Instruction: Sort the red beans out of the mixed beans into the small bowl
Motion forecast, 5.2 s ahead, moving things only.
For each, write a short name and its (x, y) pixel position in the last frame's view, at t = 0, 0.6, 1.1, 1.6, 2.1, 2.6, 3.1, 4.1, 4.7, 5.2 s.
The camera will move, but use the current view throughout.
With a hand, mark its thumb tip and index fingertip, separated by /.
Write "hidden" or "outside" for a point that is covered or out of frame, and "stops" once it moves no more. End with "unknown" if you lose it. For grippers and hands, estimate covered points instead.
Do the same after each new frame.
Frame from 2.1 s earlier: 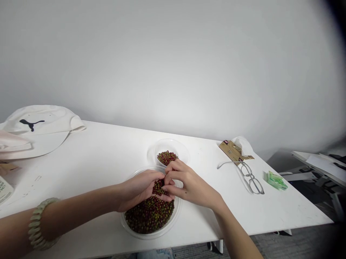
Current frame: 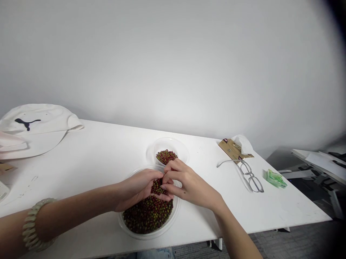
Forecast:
left hand: (166, 181)/(174, 184) (166, 181)/(170, 186) (166, 180)/(169, 186) (167, 181)/(170, 185) (169, 181)/(174, 186) (170, 180)/(177, 187) (169, 179)/(175, 187) (167, 180)/(173, 186) (169, 181)/(170, 196) (147, 228)/(174, 213)
right hand: (166, 187)/(166, 188) (165, 186)/(166, 188) (166, 186)/(166, 188) (166, 187)/(166, 187) (167, 190)/(168, 190) (181, 161)/(178, 161) (173, 165)/(171, 163) (173, 172)/(172, 172) (175, 158)/(171, 154) (166, 176)/(159, 174)

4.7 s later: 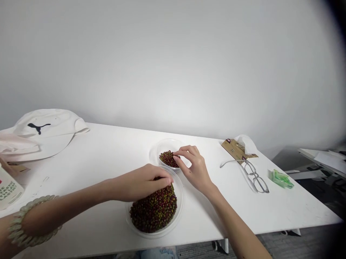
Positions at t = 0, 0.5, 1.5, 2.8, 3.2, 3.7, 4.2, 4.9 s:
left hand: (172, 180)/(173, 195) (152, 226)/(177, 212) (169, 170)/(174, 186) (168, 170)/(174, 182) (165, 168)/(174, 182) (167, 174)/(174, 185) (166, 170)/(174, 184) (168, 172)/(174, 185)
right hand: (178, 158)/(173, 155) (169, 176)/(163, 174) (168, 191)/(166, 185) (166, 189)/(165, 188) (179, 156)/(177, 152) (164, 187)/(163, 187) (171, 170)/(170, 166) (169, 178)/(165, 177)

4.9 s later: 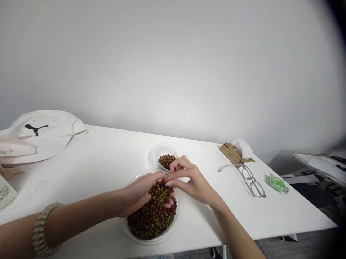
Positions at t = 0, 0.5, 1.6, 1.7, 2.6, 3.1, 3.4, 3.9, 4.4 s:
right hand: (169, 183)/(165, 181) (167, 195)/(166, 190) (169, 192)/(168, 191) (171, 184)/(169, 185) (165, 193)/(164, 189) (172, 176)/(170, 177) (180, 156)/(180, 157) (166, 195)/(164, 187) (168, 189)/(167, 190)

